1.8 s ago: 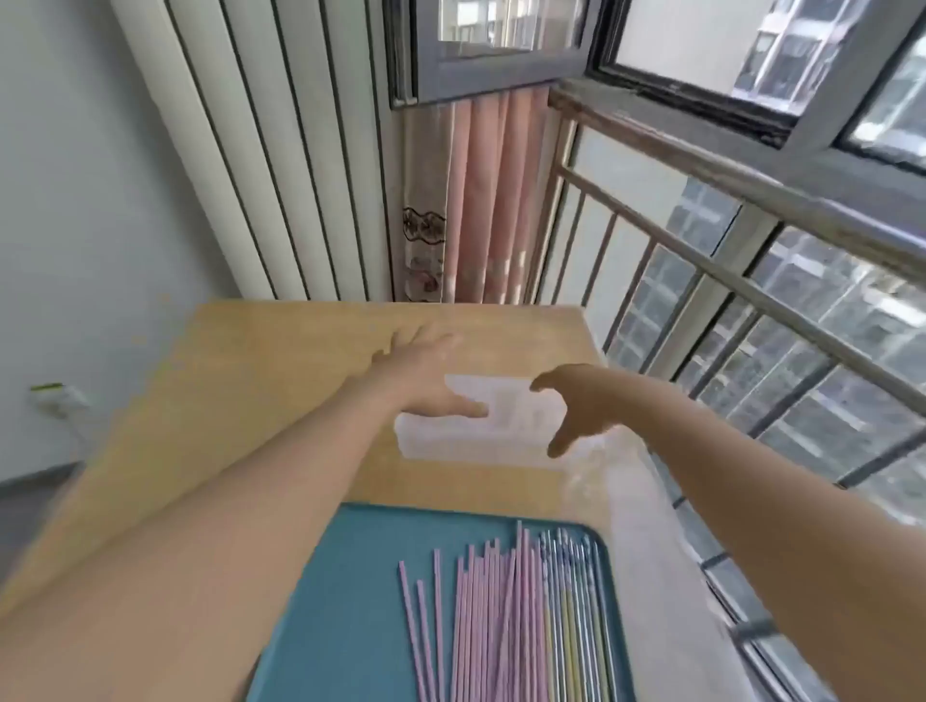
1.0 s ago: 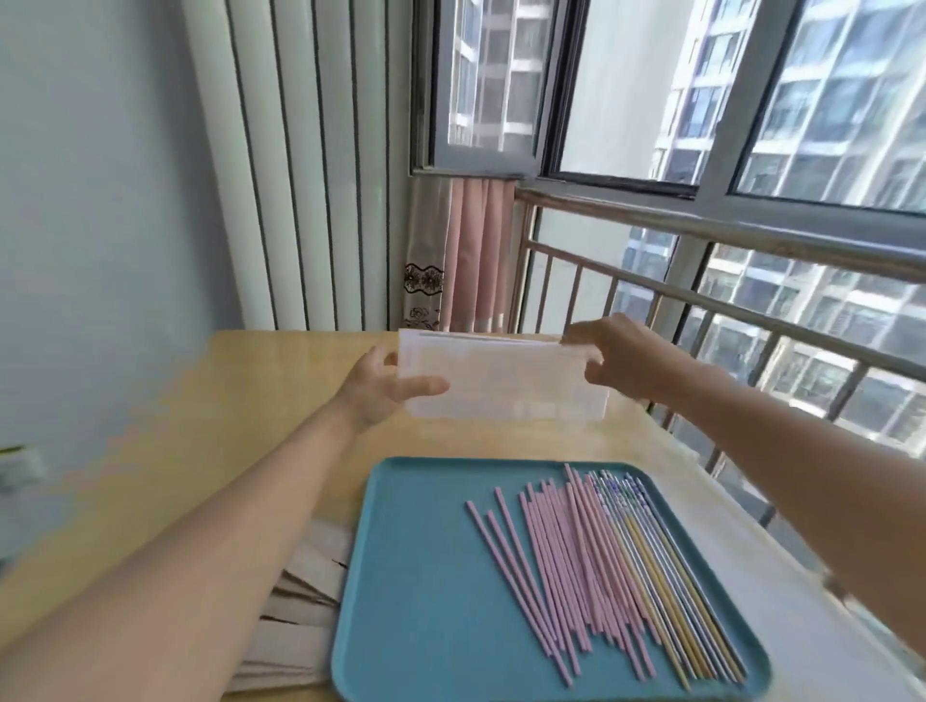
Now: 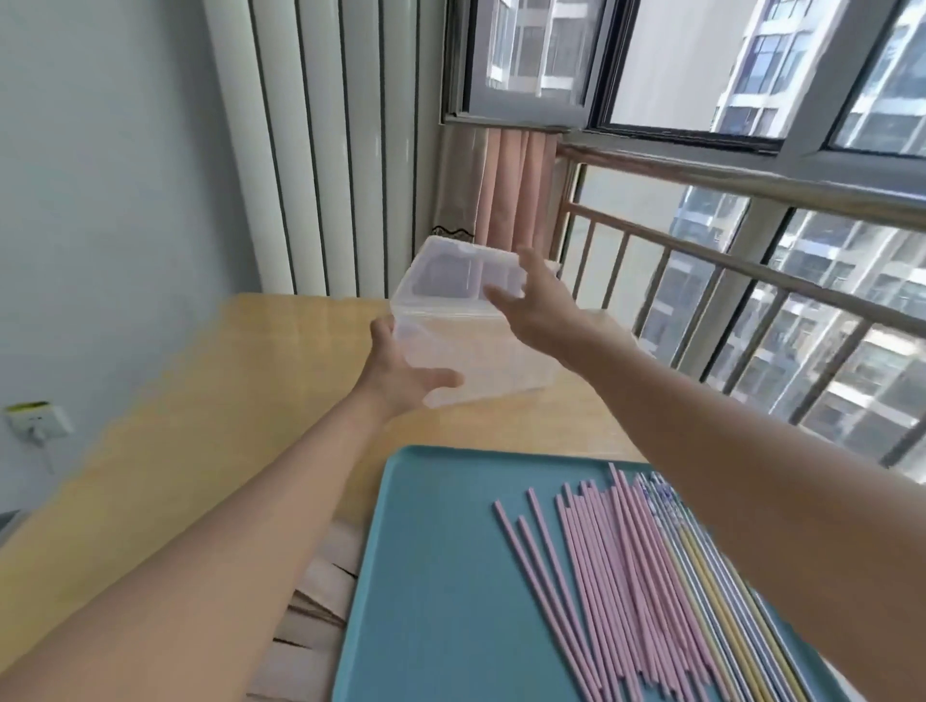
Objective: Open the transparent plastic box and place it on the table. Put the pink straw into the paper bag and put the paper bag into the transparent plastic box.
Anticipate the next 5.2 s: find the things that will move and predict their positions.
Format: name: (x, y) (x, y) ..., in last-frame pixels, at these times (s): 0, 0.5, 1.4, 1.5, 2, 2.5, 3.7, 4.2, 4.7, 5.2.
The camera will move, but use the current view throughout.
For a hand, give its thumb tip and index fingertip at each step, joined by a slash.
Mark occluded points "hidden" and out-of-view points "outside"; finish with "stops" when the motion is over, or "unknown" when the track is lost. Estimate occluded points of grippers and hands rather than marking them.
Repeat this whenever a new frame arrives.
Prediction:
transparent plastic box with hinged lid: (475, 330) (455, 363) stops
brown paper sleeve: hidden (310, 522) (303, 533) (306, 530) (390, 491) (438, 545) (444, 561) (444, 555) (447, 549) (457, 572)
pink straw: (543, 598) (543, 598) (543, 598) (543, 598) (543, 598) (537, 595) (519, 482) (474, 520) (473, 512) (508, 532)
pink straw: (561, 614) (561, 614) (561, 614) (561, 614) (561, 614) (561, 614) (561, 614) (561, 614) (577, 622) (578, 454)
left hand: (461, 380)/(406, 329) (382, 423)/(355, 396) (220, 492)/(253, 510) (225, 497)/(257, 517) (389, 440)/(414, 464) (456, 494)/(491, 516) (481, 517)/(509, 546) (474, 508)/(501, 534) (473, 493)/(495, 521) (495, 524)/(518, 548)
right hand: (489, 281)/(514, 256) (428, 404)/(435, 393) (287, 600)/(312, 559) (296, 591)/(321, 563) (381, 512)/(402, 502) (502, 558)/(542, 553) (540, 454)/(542, 429) (522, 470)/(521, 487) (533, 517)/(574, 547) (647, 423)/(637, 419)

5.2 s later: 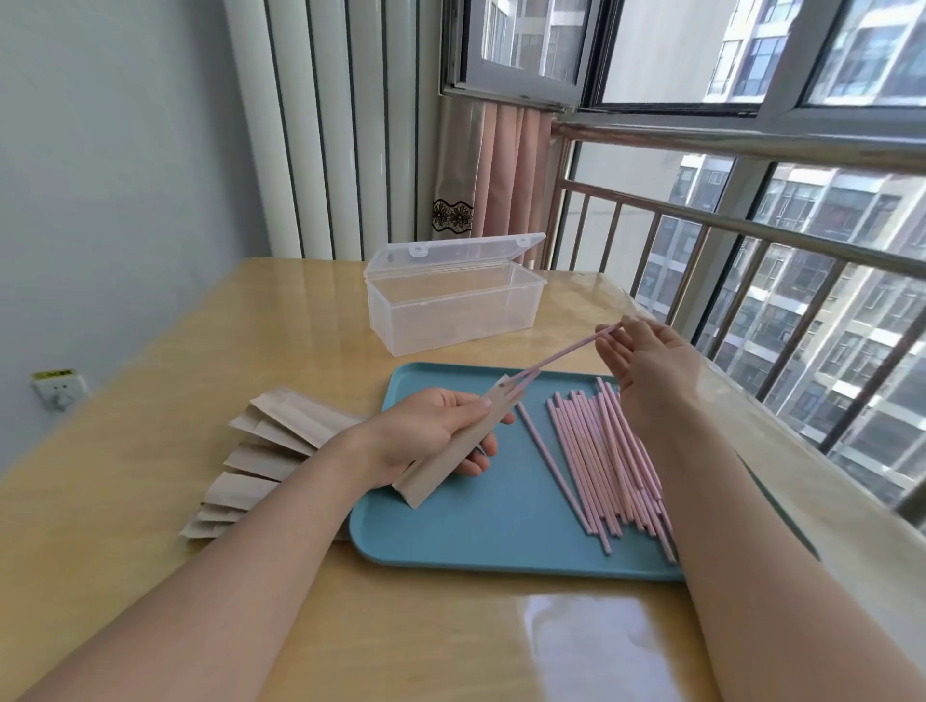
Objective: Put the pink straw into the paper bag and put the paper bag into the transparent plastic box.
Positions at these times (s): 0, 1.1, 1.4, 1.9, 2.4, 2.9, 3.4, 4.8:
brown paper sleeve: (457, 443) (451, 437) (445, 432) (480, 266) (463, 300) (447, 332) stops
brown paper sleeve: (302, 415) (302, 415) (302, 415) (302, 415) (302, 415) (268, 423) (332, 366) (452, 443)
pink straw: (502, 405) (495, 395) (475, 394) hidden hidden hidden hidden hidden
pink straw: (566, 352) (510, 372) (482, 377) hidden hidden hidden hidden hidden
pink straw: (554, 468) (554, 468) (554, 468) (554, 468) (554, 468) (554, 468) hidden (545, 347)
left hand: (491, 398)/(511, 423) (480, 391)/(505, 412) (474, 385)/(498, 406) (349, 304)/(365, 311) (353, 351)/(349, 349) (229, 294)/(297, 333) (374, 324)/(394, 350) (486, 388)/(519, 408)
right hand: (626, 318)/(618, 319) (549, 338)/(541, 347) (513, 362)/(511, 365) (551, 259)/(547, 263) (406, 381)/(423, 380) (327, 459)/(355, 446) (361, 384)/(379, 396) (573, 322)/(585, 302)

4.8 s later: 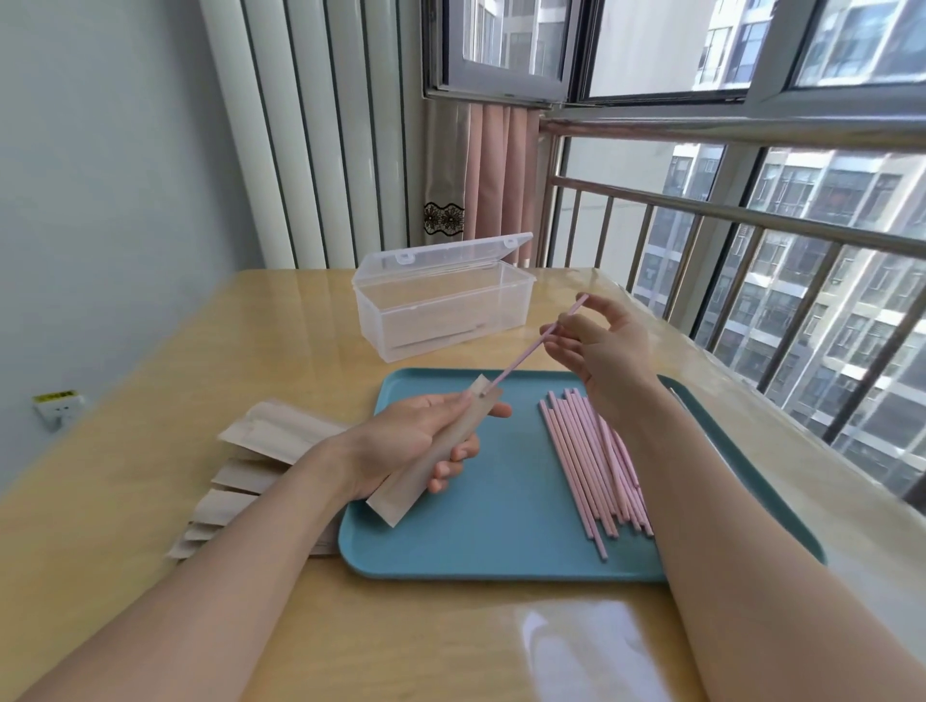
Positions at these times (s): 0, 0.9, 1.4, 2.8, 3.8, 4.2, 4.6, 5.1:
brown paper sleeve: (433, 452) (425, 446) (426, 446) (430, 449) (438, 337) (455, 296) (434, 326) (434, 326)
brown paper sleeve: (289, 427) (289, 427) (289, 427) (289, 427) (289, 427) (289, 427) (289, 427) (253, 451)
pink straw: (532, 347) (477, 387) (465, 403) (477, 406) hidden hidden hidden hidden
pink straw: (573, 479) (573, 479) (576, 492) (512, 361) hidden hidden hidden hidden
left hand: (474, 392)/(509, 411) (463, 389)/(492, 417) (465, 389)/(492, 416) (469, 394)/(498, 422) (360, 313)/(384, 325) (317, 323)/(336, 324) (268, 340)/(283, 353) (237, 324)/(265, 343)
right hand: (562, 320)/(573, 299) (502, 355)/(488, 365) (525, 412)/(558, 412) (555, 311)/(551, 308) (513, 321)/(509, 319) (478, 273)/(495, 264) (310, 468)/(333, 446) (315, 464)/(339, 451)

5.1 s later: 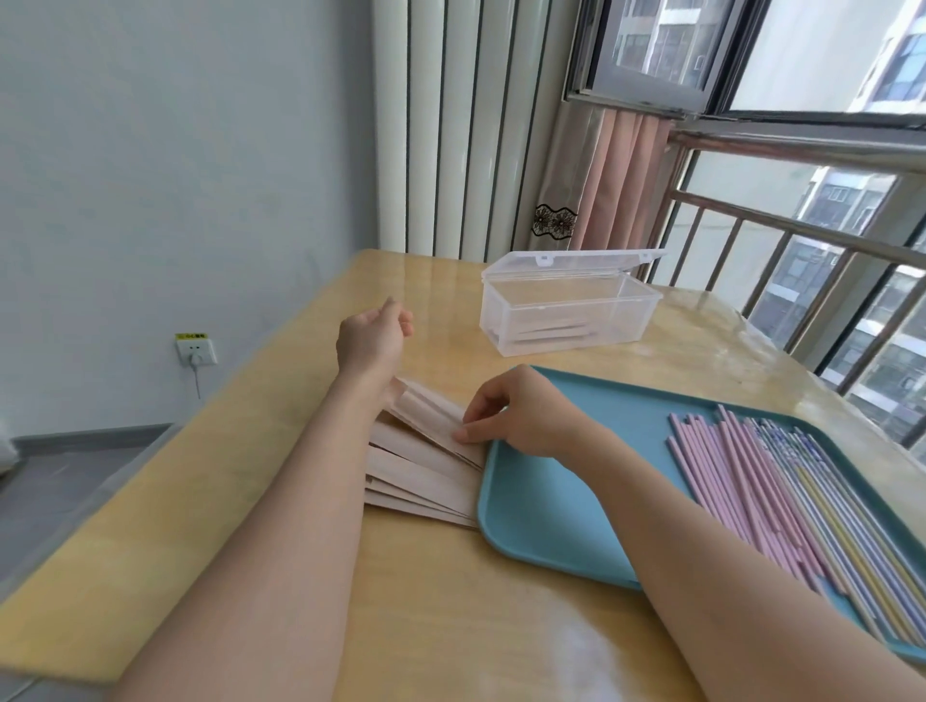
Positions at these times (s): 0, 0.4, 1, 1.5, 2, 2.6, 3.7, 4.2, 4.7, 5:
brown paper sleeve: (438, 418) (488, 327) (591, 444) (593, 446) (595, 449) (587, 447) (569, 442) stops
pink straw: hidden hidden (714, 528) (677, 401) (701, 367) (697, 365) (619, 409) (620, 414) (635, 421) (638, 420)
pink straw: hidden hidden hidden (715, 493) (715, 493) (715, 493) (715, 493) (693, 430) (713, 367) (697, 369)
left hand: (393, 301)/(413, 321) (409, 256)/(446, 291) (601, 388)/(617, 429) (607, 393)/(626, 437) (618, 403)/(648, 423) (616, 401)/(644, 424) (603, 399)/(624, 429) (603, 404)/(623, 436) (615, 412)/(638, 437) (616, 412)/(638, 438)
right hand: (451, 440)/(473, 432) (484, 343)/(493, 354) (653, 452)/(707, 444) (703, 348)/(696, 361) (760, 330)/(753, 337) (748, 327)/(746, 333) (659, 374)/(661, 400) (681, 383)/(678, 399) (738, 336)/(731, 338) (721, 340)/(716, 337)

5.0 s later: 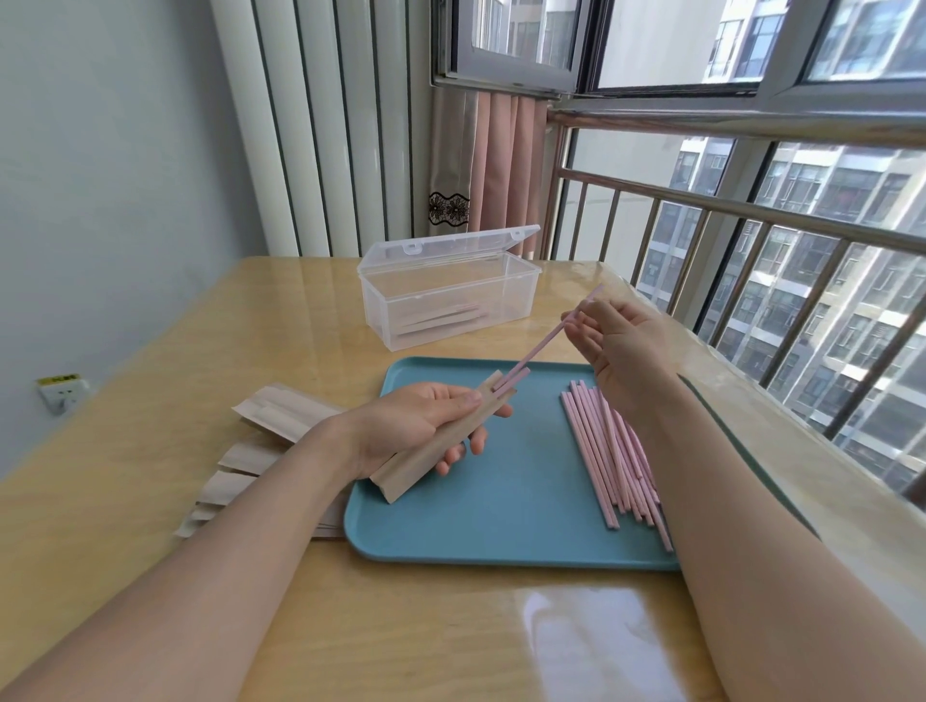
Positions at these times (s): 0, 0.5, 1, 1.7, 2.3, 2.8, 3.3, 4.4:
brown paper sleeve: (440, 437) (439, 433) (432, 429) (462, 280) (439, 309) stops
brown paper sleeve: (288, 414) (288, 414) (288, 414) (288, 414) (247, 432) (337, 339) (448, 427) (455, 434)
pink straw: (495, 397) (491, 391) (479, 384) hidden hidden hidden hidden hidden
pink straw: (548, 337) (542, 337) (483, 368) hidden hidden hidden hidden hidden
pink straw: (587, 460) (587, 460) (587, 460) (587, 460) hidden hidden (586, 461) (562, 323)
left hand: (483, 392)/(510, 413) (479, 388)/(506, 409) (465, 379)/(492, 401) (314, 290)/(343, 304) (293, 339)/(296, 361) (316, 276)/(348, 313) (477, 371)/(491, 403) (484, 379)/(514, 404)
right hand: (579, 306)/(577, 303) (561, 319)/(583, 288) (517, 338)/(505, 339) (528, 267)/(526, 267) (311, 473)/(349, 450) (334, 375)/(368, 383) (552, 415)/(594, 407) (588, 291)/(575, 307)

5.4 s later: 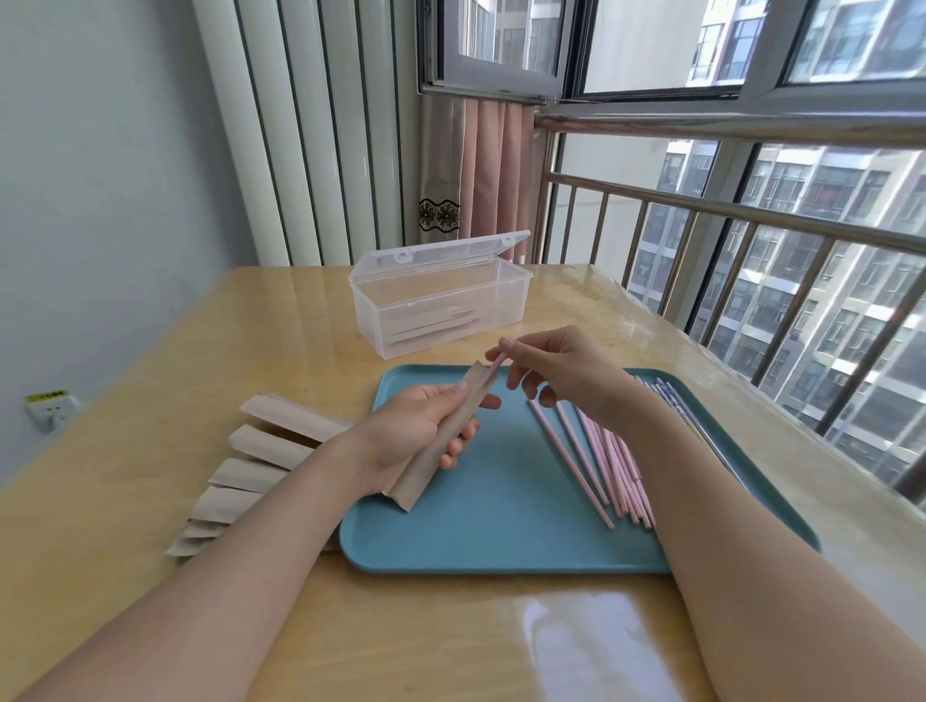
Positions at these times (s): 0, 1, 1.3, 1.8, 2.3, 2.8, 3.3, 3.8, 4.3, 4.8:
brown paper sleeve: (440, 437) (440, 443) (440, 443) (430, 435) (448, 366) (431, 325) stops
brown paper sleeve: (295, 417) (295, 417) (295, 417) (295, 417) (295, 417) (295, 417) (301, 376) (424, 408) (439, 426) (428, 411)
pink straw: (570, 463) (542, 338) (541, 342) (482, 366) hidden hidden hidden hidden hidden hidden
pink straw: (579, 447) (579, 447) (579, 447) (579, 447) (579, 447) (579, 447) (579, 447) (579, 447) (560, 431) (563, 319)
left hand: (471, 382)/(498, 406) (479, 398)/(497, 419) (475, 393)/(499, 418) (460, 381)/(484, 403) (386, 313)/(408, 338) (275, 333)/(286, 336) (239, 315)/(278, 346) (447, 362)/(474, 373) (451, 368)/(487, 399) (453, 363)/(481, 390)
right hand: (502, 339)/(488, 361) (593, 296)/(585, 298) (579, 301)/(581, 295) (509, 336)/(502, 333) (510, 327)/(506, 333) (438, 280)/(459, 267) (319, 418)/(351, 404) (463, 386)/(476, 406) (542, 403)/(567, 413) (584, 307)/(585, 301)

